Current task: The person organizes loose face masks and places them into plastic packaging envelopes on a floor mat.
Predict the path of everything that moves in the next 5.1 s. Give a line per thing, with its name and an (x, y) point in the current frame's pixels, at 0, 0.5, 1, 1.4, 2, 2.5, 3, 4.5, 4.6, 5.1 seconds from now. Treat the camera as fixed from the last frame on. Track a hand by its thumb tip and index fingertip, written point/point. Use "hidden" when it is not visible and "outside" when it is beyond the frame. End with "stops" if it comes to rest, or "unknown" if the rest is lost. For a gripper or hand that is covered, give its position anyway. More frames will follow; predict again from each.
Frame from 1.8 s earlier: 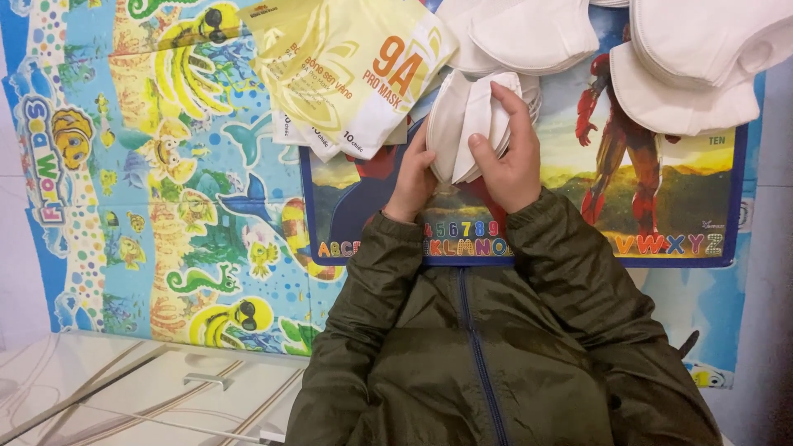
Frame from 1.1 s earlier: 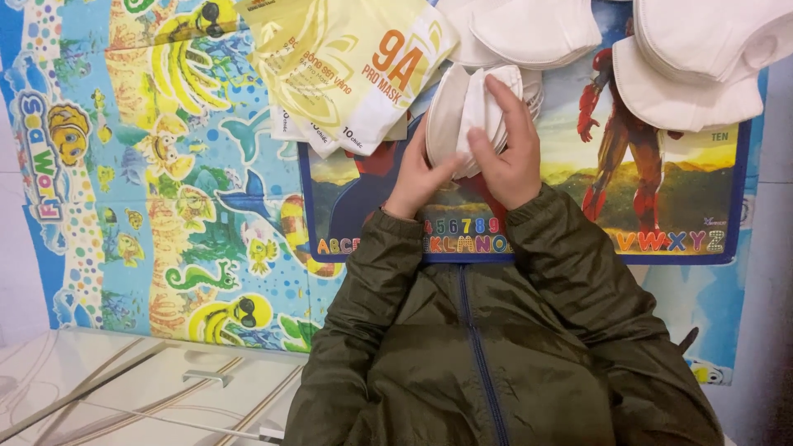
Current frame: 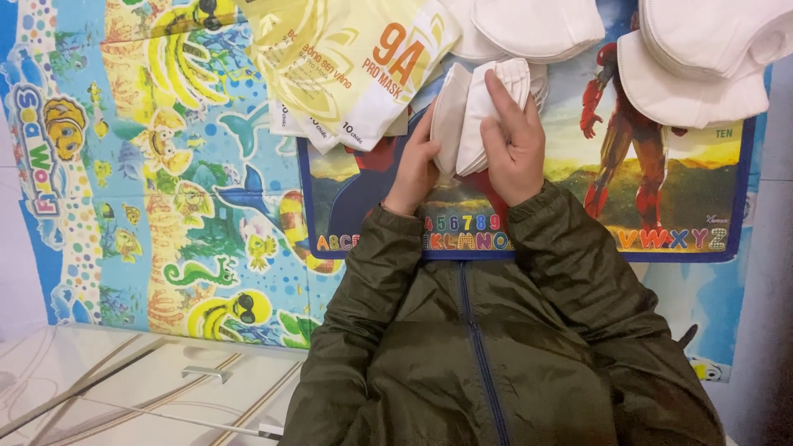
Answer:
stack of white folded face masks: (480, 115) (482, 115) (481, 113) (482, 113) (487, 114) (500, 112) (480, 148) (470, 149) (473, 150) (468, 139)
left hand: (441, 137)/(444, 95) (449, 141)/(444, 94) (467, 144)/(445, 92) (437, 130)/(447, 92) (448, 141)/(448, 95) (465, 152)/(458, 102) (463, 176)/(456, 128) (464, 169)/(451, 129) (463, 170)/(450, 136) (458, 163)/(441, 135)
right hand: (488, 118)/(494, 76) (483, 119)/(496, 75) (464, 131)/(488, 81) (490, 117)/(486, 80) (487, 120)/(490, 83) (476, 137)/(493, 88) (507, 169)/(575, 107) (469, 179)/(470, 111) (456, 193)/(467, 111) (465, 168)/(473, 110)

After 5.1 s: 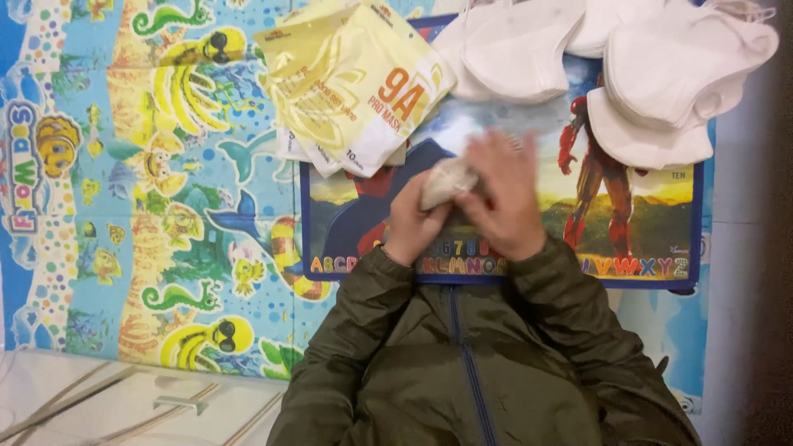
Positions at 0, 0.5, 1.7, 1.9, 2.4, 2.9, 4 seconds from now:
stack of white folded face masks: (463, 172) (476, 141) (476, 144) (480, 150) (482, 148) (475, 145) (481, 149)
left hand: (453, 194)/(439, 168) (436, 129)/(472, 126) (435, 135)/(468, 127) (442, 143)/(468, 134) (441, 141)/(463, 125) stops
right hand: (462, 196)/(469, 147) (498, 185)/(493, 146) (491, 153)/(513, 124) (518, 143)/(520, 140) (575, 150)/(516, 127) (543, 145)/(540, 161) (502, 145)/(513, 141)

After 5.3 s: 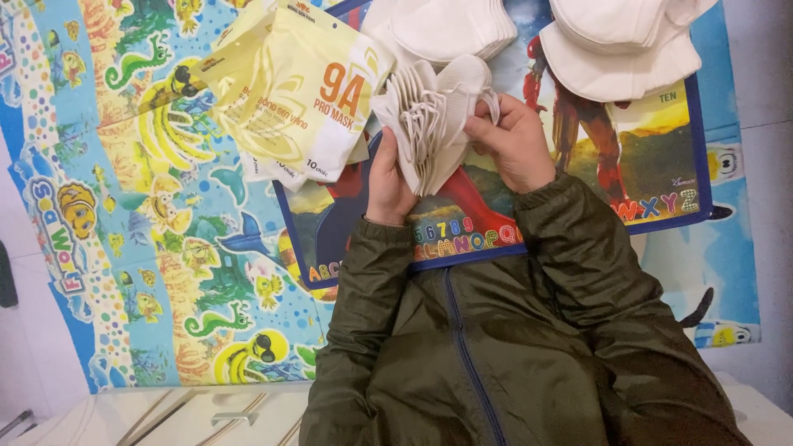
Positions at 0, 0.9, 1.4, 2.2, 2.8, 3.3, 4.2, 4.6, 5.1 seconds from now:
left hand: (386, 126)/(415, 103) (387, 133)/(404, 110) (381, 128)/(402, 102) (384, 126)/(402, 100) (384, 131)/(402, 108) (384, 129)/(402, 99) stops
right hand: (465, 120)/(478, 115) (460, 129)/(475, 117) (486, 113)/(476, 112) (464, 130)/(463, 131) (487, 110)/(475, 123) (450, 136)/(462, 118) (468, 116)/(464, 99) (489, 108)/(475, 111) (496, 100)/(486, 116)

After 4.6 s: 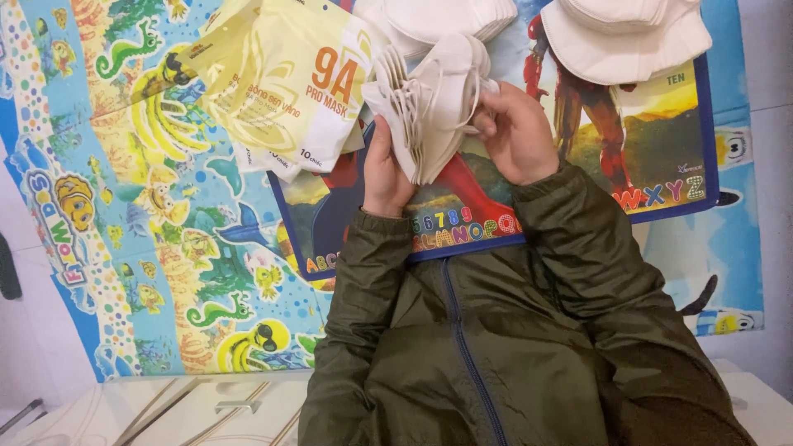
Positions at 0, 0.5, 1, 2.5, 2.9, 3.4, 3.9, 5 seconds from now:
left hand: (379, 117)/(400, 88) (377, 117)/(396, 87) (388, 120)/(385, 92) (383, 119)/(382, 91) (378, 118)/(402, 91) (382, 118)/(392, 88) stops
right hand: (488, 93)/(473, 96) (494, 85)/(484, 102) (470, 109)/(468, 104) (462, 119)/(458, 101) (482, 101)/(474, 113) (456, 112)/(464, 102) (469, 113)/(461, 105) (478, 100)/(469, 95)

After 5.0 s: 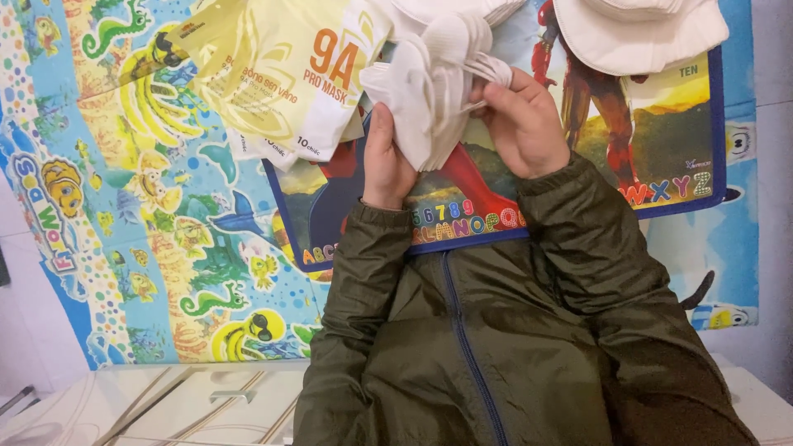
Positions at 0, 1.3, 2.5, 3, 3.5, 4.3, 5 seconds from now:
stack of white folded face masks: (429, 92) (429, 97) (430, 91) (431, 93) (426, 94) (450, 125) (428, 147)
left hand: (379, 105)/(392, 72) (381, 105)/(402, 78) (381, 105)/(394, 76) (380, 103)/(389, 75) (376, 105)/(389, 80) (395, 157)/(380, 135) (414, 167)/(396, 130)
right hand: (486, 89)/(476, 83) (492, 90)/(483, 107) (437, 121)/(468, 97) (490, 92)/(493, 90) (486, 96)/(482, 101) (487, 108)/(504, 99) (435, 182)/(437, 99)

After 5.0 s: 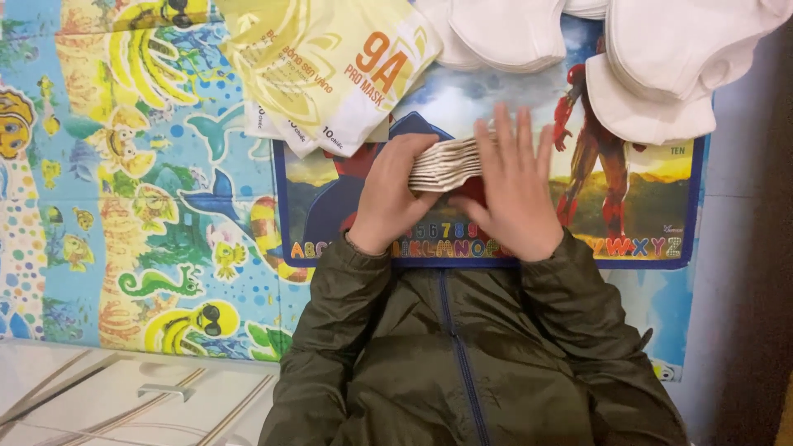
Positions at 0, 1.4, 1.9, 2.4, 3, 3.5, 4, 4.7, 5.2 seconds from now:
stack of white folded face masks: (461, 162) (445, 168) (441, 170) (449, 159) (456, 161) (457, 162) (458, 161) (458, 178) (457, 174)
left hand: (446, 177)/(438, 139) (432, 184)/(413, 144) (441, 186)/(426, 160) (443, 187)/(427, 148) (451, 189)/(433, 158) (446, 189)/(437, 163) (449, 188)/(444, 154) (440, 189)/(450, 161) (439, 183)/(438, 150)
right hand: (453, 197)/(482, 120) (469, 172)/(457, 129) (457, 167)/(453, 137) (436, 199)/(477, 116) (449, 174)/(458, 134) (431, 185)/(451, 128) (443, 159)/(440, 131) (472, 183)/(472, 132) (488, 176)/(474, 150)

